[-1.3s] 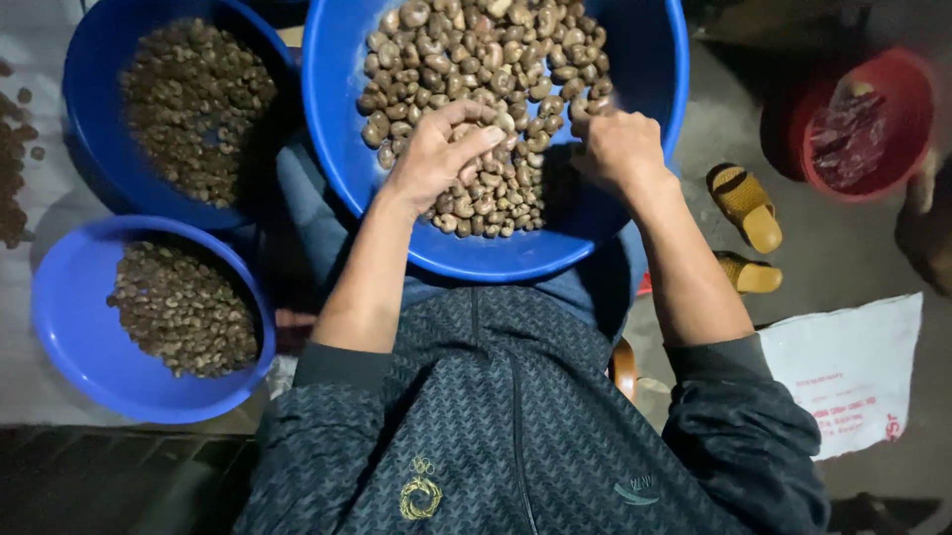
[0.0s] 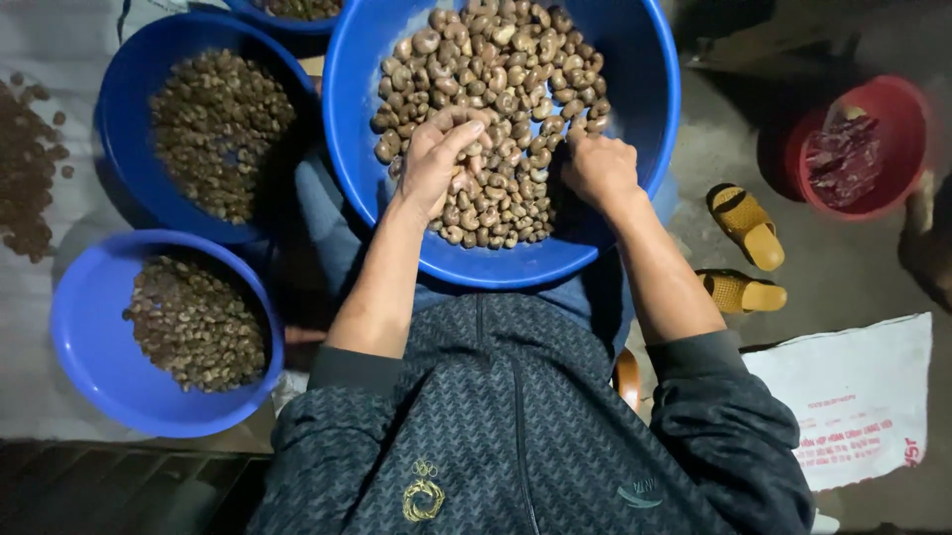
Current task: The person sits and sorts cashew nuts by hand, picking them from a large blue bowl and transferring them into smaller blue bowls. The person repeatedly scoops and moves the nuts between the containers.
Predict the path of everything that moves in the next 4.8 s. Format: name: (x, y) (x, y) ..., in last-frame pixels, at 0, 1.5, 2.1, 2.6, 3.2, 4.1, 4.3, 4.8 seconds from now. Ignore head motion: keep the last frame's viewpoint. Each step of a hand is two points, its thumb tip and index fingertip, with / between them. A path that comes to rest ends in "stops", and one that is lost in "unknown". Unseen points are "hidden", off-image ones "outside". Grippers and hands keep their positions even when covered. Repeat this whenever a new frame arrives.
handful of cashew nuts: hidden (509, 188) (692, 163) (698, 239) (677, 263) hidden hidden hidden
left hand: (480, 124)/(483, 120) (541, 167)/(514, 128) (508, 155)/(506, 139) (542, 168)/(556, 145) (552, 162)/(553, 159) (541, 123)/(550, 123) (455, 105)/(476, 104) (462, 133)/(466, 145)
right hand: (573, 170)/(581, 148) (529, 144)/(511, 133) (739, 123)/(712, 115) (733, 215)/(714, 211) (699, 246)/(687, 254) (692, 169)/(700, 143) (574, 180)/(571, 164) (558, 158)/(555, 146)

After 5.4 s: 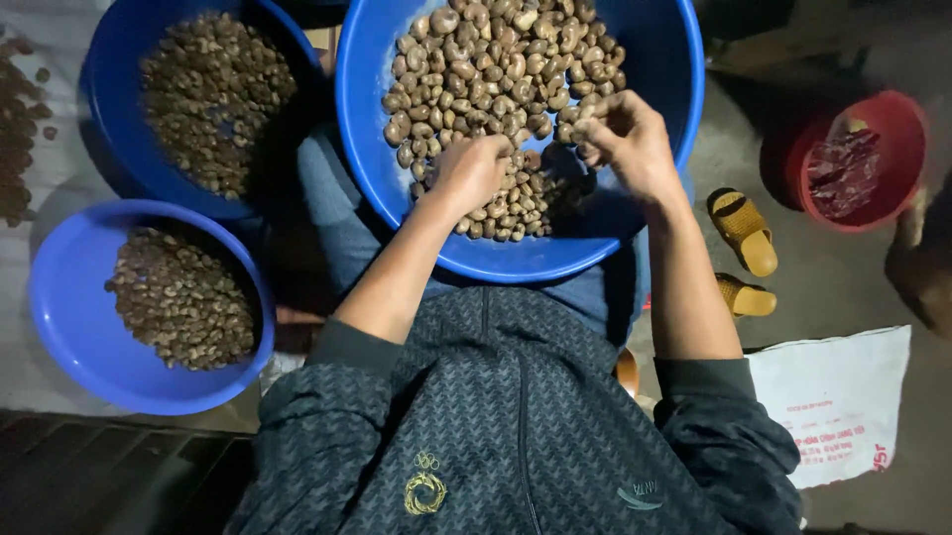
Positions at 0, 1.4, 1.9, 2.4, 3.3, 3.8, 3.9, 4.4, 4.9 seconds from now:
left hand: (504, 163)/(509, 162) (521, 173)/(529, 169) (529, 175)/(528, 167) (512, 164)/(531, 159) (515, 106)/(518, 106) (498, 101)/(507, 67) (497, 87)/(503, 80) (511, 163)/(513, 173) (534, 138)/(534, 137)
right hand: (584, 124)/(595, 112) (581, 165)/(576, 168) (566, 171)/(579, 149) (682, 121)/(669, 64) (540, 175)/(546, 164) (563, 172)/(559, 163) (602, 167)/(585, 138) (617, 124)/(614, 147) (573, 174)/(593, 181)

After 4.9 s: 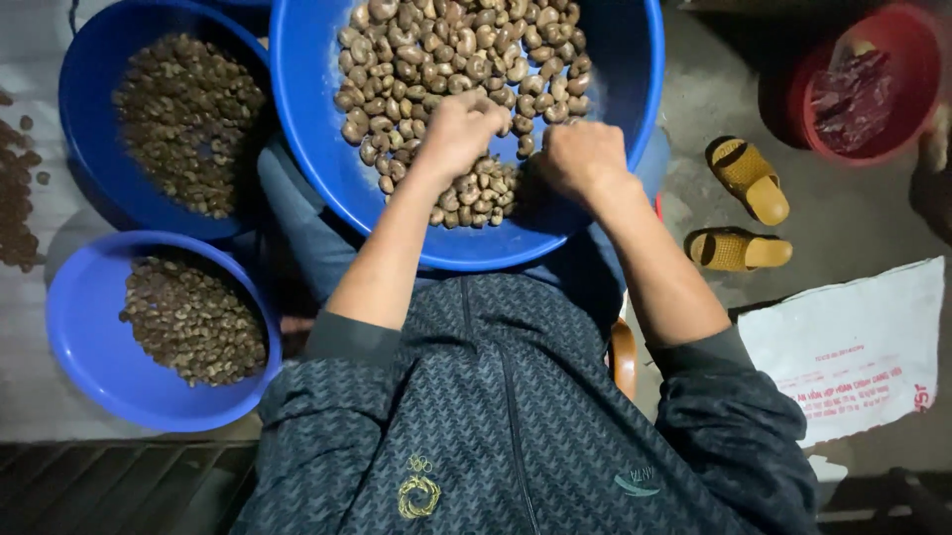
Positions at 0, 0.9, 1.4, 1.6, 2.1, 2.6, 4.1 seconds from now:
left hand: (500, 122)/(502, 120) (509, 130)/(510, 122) (546, 158)/(549, 136) (540, 157)/(541, 147) (490, 112)/(501, 100) (423, 93)/(441, 93) (469, 135)/(480, 125)
right hand: (548, 154)/(571, 159) (580, 108)/(589, 85) (658, 56)/(662, 53) (662, 60)/(664, 57) (569, 142)/(595, 145) (561, 150)/(572, 153) (549, 125)/(550, 118)

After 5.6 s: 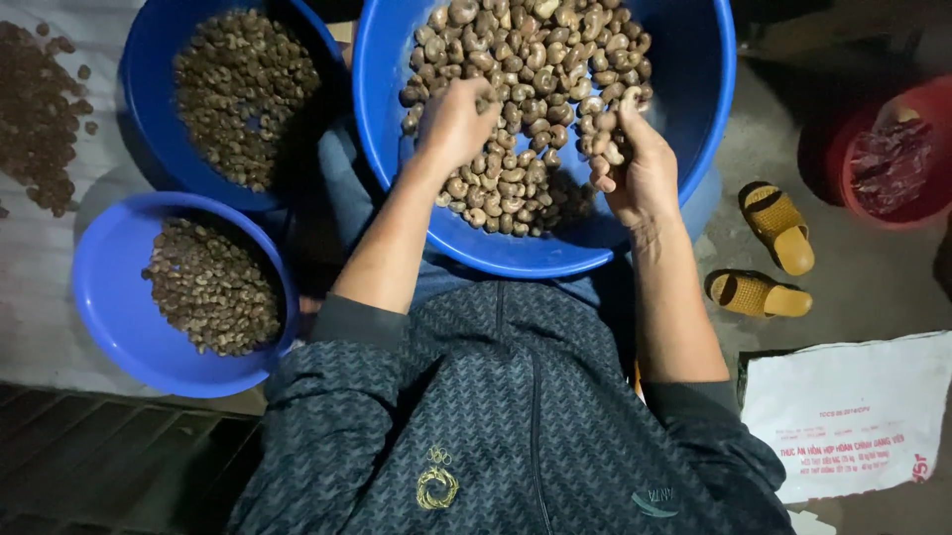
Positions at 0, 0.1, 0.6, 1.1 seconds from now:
left hand: (492, 110)/(496, 106) (487, 115)/(495, 76) (484, 112)/(487, 105) (475, 135)/(481, 98)
right hand: (632, 100)/(606, 125) (616, 112)/(596, 115) (589, 128)/(573, 123) (588, 130)/(579, 132)

